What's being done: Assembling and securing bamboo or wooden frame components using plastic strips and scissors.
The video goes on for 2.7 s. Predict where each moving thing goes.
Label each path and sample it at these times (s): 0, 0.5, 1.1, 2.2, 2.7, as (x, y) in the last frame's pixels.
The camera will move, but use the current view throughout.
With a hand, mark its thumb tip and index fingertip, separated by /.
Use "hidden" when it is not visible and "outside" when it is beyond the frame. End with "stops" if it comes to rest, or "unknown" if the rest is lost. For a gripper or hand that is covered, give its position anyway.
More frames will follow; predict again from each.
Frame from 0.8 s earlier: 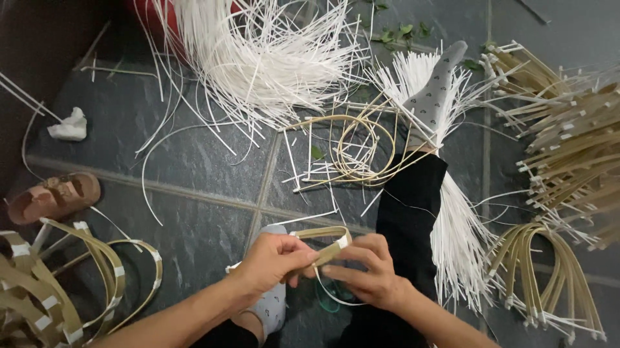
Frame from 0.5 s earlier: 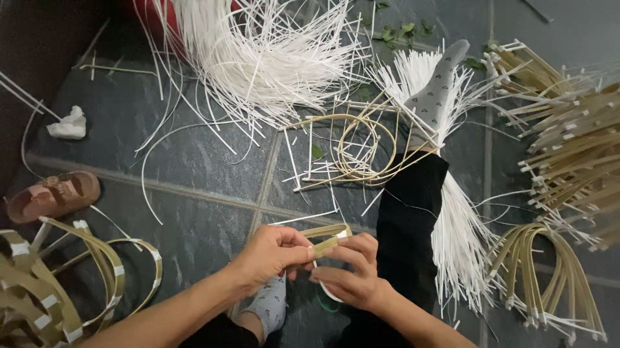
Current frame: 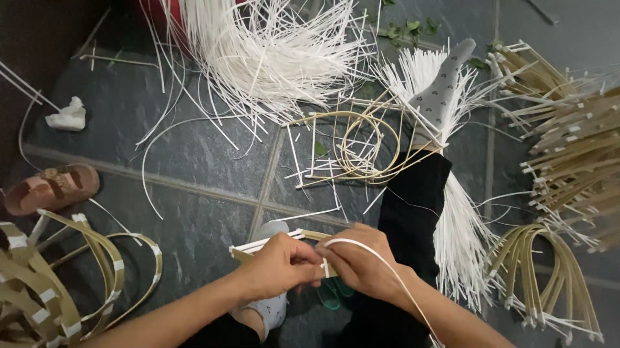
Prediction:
white plastic binding strip: (382, 260) (320, 227) (351, 288) (311, 287) (350, 189)
left hand: (321, 272)/(323, 275) (326, 279)/(327, 280) (322, 259)/(324, 265) (319, 245)/(314, 255) (319, 267)/(317, 270)
right hand: (329, 255)/(323, 248) (333, 241)/(337, 249) (333, 260)/(330, 252) (324, 268)/(318, 258) (326, 244)/(331, 243)

